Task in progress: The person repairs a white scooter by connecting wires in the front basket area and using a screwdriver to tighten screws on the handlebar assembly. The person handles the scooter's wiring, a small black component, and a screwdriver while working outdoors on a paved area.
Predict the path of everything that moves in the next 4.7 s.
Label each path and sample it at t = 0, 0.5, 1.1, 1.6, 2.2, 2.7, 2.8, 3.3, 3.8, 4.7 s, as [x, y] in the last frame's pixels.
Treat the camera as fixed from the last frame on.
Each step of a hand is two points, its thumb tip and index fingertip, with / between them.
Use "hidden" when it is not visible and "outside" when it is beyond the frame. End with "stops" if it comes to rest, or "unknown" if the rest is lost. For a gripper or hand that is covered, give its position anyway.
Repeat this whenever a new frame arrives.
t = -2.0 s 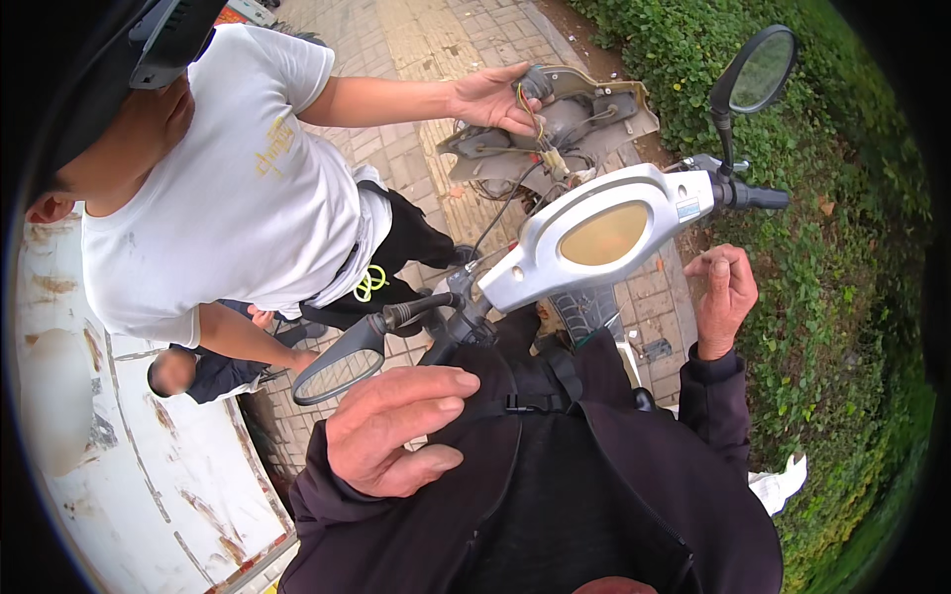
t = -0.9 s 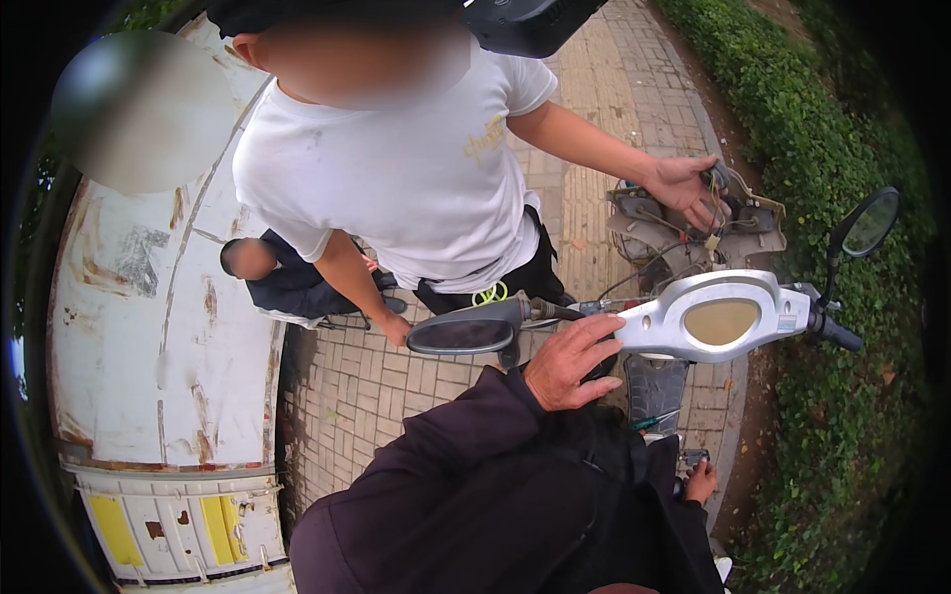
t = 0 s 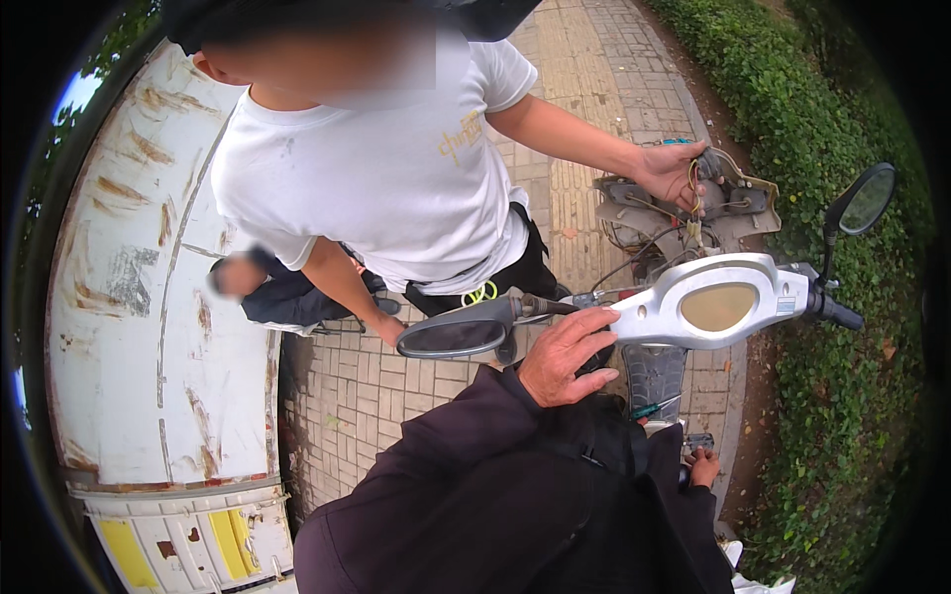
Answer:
round black horn with wires: [707, 163] [707, 163] [707, 163] [707, 163] [707, 163] [707, 163] [707, 163] [707, 163] [707, 163] [643, 165]
left hand: [609, 375]/[613, 334] [608, 376]/[612, 335] [611, 374]/[612, 335] [606, 373]/[611, 335] [606, 373]/[609, 337] [570, 406]/[588, 377] [524, 409]/[542, 391] [484, 295]/[496, 280] [619, 227]/[644, 202] [649, 201]/[687, 180]
right hand: [698, 445]/[697, 447] [699, 444]/[698, 449] [700, 443]/[697, 447] [695, 448]/[693, 453] [697, 448]/[694, 450] [708, 463]/[712, 461] [694, 461]/[697, 459] [619, 417]/[622, 415] [553, 457]/[552, 457] [488, 404]/[490, 404]

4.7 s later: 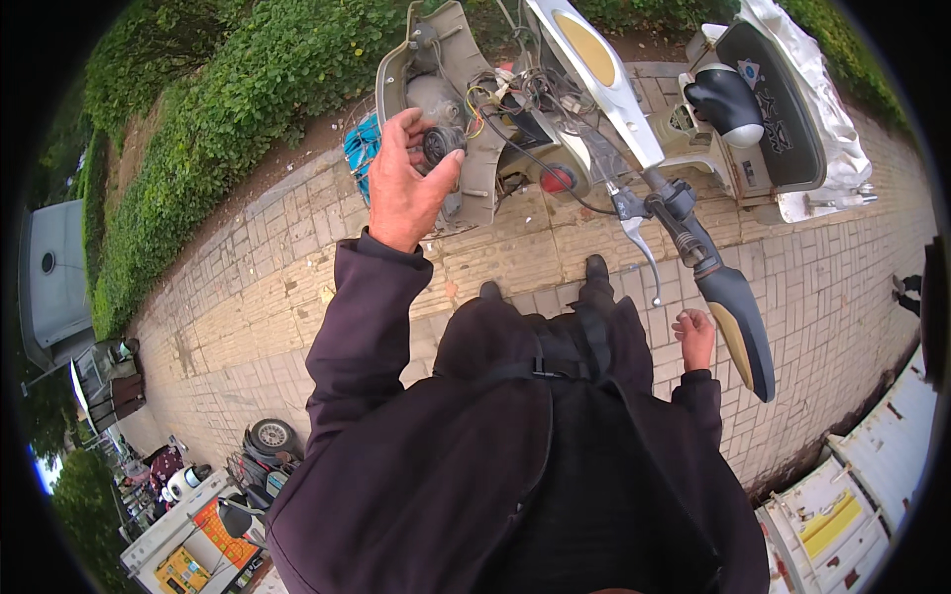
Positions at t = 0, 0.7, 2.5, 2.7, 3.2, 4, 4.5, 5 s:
round black horn with wires: [440, 146] [446, 133] [464, 51] [457, 60] [445, 78] [453, 76] [447, 87] [433, 121]
left hand: [460, 157]/[420, 112] [472, 157]/[436, 89] [437, 35]/[466, 50] [447, 59]/[464, 50] [440, 103]/[445, 59] [447, 90]/[459, 62] [443, 116]/[452, 70] [423, 151]/[439, 98]
right hand: [683, 316]/[680, 314] [498, 129]/[469, 129] [494, 77]/[492, 71] [489, 86]/[487, 78] [478, 110]/[482, 97] [481, 110]/[486, 96] [470, 119]/[480, 101] [456, 153]/[460, 132]

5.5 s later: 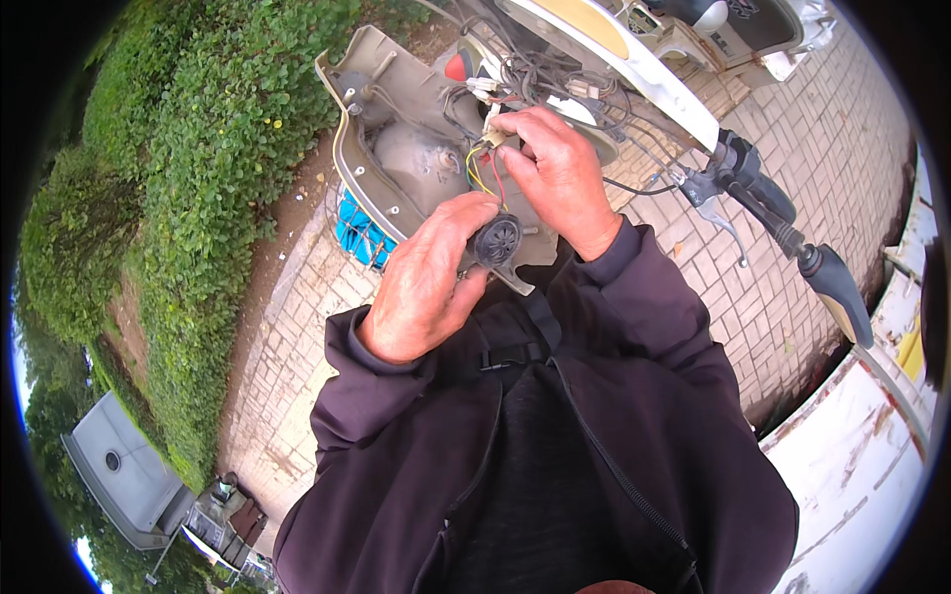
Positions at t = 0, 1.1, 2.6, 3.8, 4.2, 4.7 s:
round black horn with wires: [496, 239] [517, 238] [492, 237] [483, 205] [474, 193] [502, 178]
left hand: [473, 270]/[495, 206] [495, 259]/[523, 215] [455, 263]/[494, 202] [454, 230]/[481, 178] [458, 231]/[469, 158] [480, 229]/[454, 133]
right hand: [509, 153]/[501, 129] [529, 163]/[527, 131] [510, 148]/[505, 108] [510, 146]/[510, 65] [520, 152]/[522, 110] [501, 206]/[511, 148]

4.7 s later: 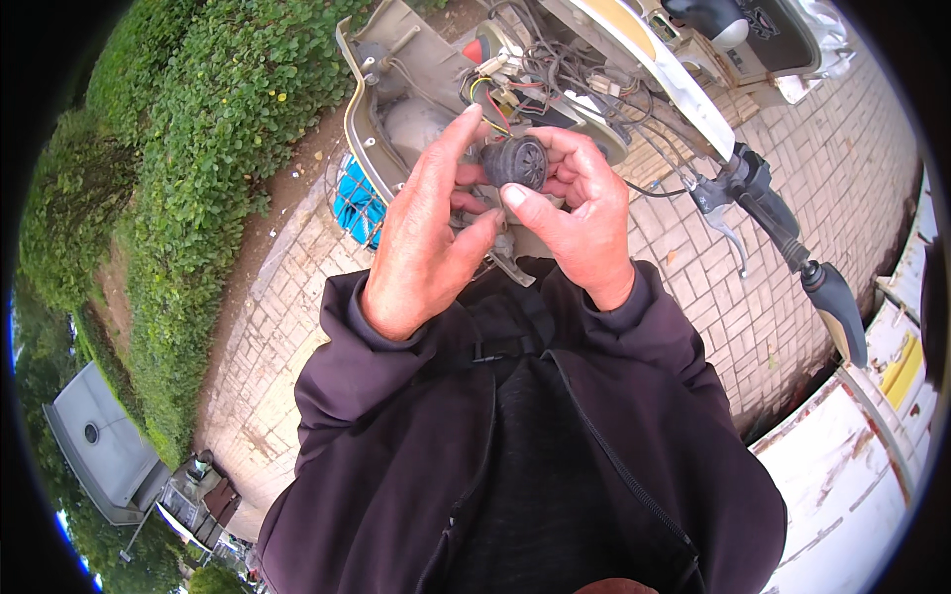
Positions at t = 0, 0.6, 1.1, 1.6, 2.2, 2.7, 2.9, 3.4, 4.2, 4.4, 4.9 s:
round black horn with wires: [517, 163] [558, 158] [508, 191] [468, 166] [471, 167] [470, 166] [470, 166] [470, 165] hidden hidden hidden
thin metal tie wire: hidden [493, 174] [515, 174] [509, 177] [519, 146] hidden hidden hidden hidden hidden hidden
left hand: [489, 213]/[474, 112] [504, 237]/[480, 165] [518, 213]/[499, 160] [490, 190]/[451, 120] [466, 199]/[461, 124] [454, 195]/[477, 120] [445, 191]/[467, 113] [450, 164]/[458, 129] [559, 132]/[536, 113] [561, 139]/[533, 116] [580, 166]/[550, 125]
right hand: [513, 191]/[528, 135] [591, 167]/[561, 142] [504, 229]/[528, 171] [535, 187]/[531, 159] [535, 161]/[530, 140] [525, 138]/[531, 98] [511, 147]/[514, 125] [523, 167]/[523, 152] [569, 123]/[563, 119] [569, 133]/[565, 126] [566, 124]/[564, 107]

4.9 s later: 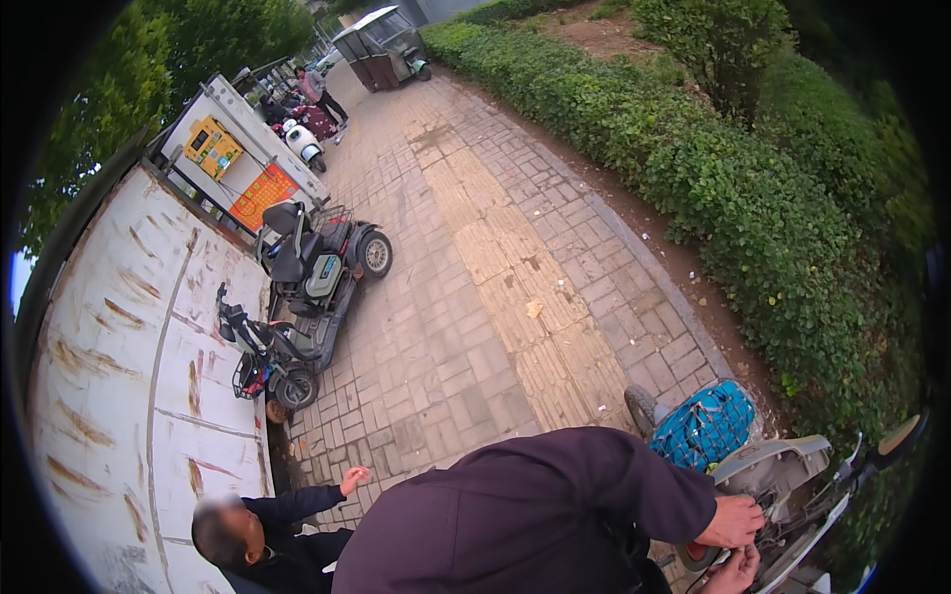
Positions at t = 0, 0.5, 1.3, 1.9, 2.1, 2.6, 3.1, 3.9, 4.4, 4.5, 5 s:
round black horn with wires: hidden hidden hidden [744, 525] [739, 508] [754, 487] [753, 490] [786, 456] [769, 482] stops
thin metal tie wire: hidden hidden hidden hidden hidden [719, 533] [712, 534] [697, 535] [691, 569] hidden hidden
left hand: [707, 548]/[738, 533] [712, 545]/[749, 523] [716, 543]/[754, 517] [726, 512]/[758, 509] [723, 504]/[759, 503] [739, 481]/[771, 485] [740, 499]/[772, 485] [757, 476]/[784, 478] [702, 569]/[713, 560] [710, 569]/[722, 556] outside
right hand: [741, 544]/[745, 542] [749, 533]/[752, 535] [749, 537]/[751, 536] [735, 546]/[742, 541] [726, 558]/[738, 556] [710, 541]/[727, 540] [701, 544]/[710, 539] [676, 539]/[679, 534] [684, 568]/[703, 566] [680, 568]/[710, 568] outside/[678, 583]

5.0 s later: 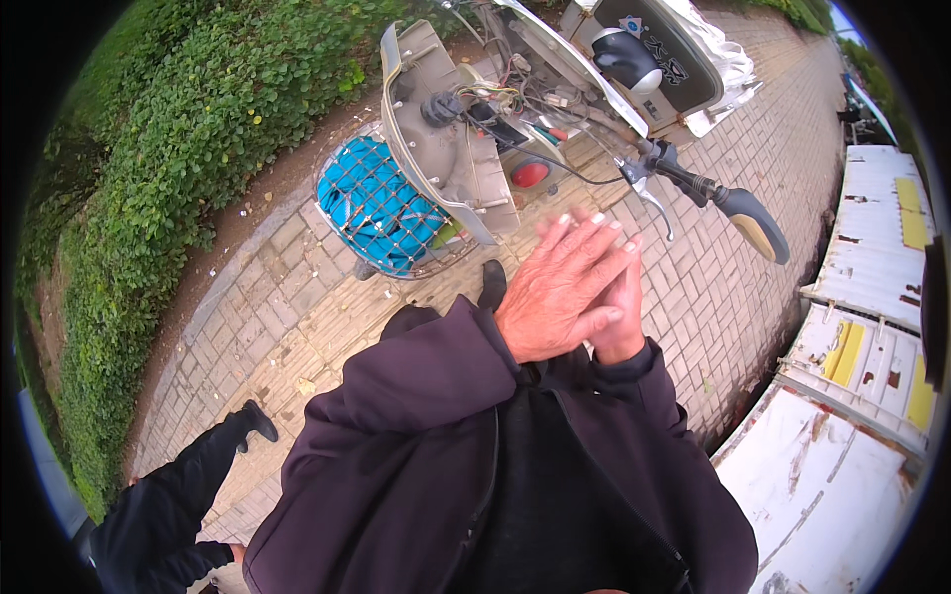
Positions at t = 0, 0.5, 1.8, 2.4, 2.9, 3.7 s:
left hand: [618, 317]/[626, 240] [489, 313]/[508, 307] [361, 236]/[379, 251] [380, 257]/[359, 247] [389, 238]/[343, 230] [405, 164]/[409, 153]
right hand: [634, 237]/[583, 211] [499, 314]/[506, 318] [715, 238]/[714, 230] [696, 167]/[674, 179] stops

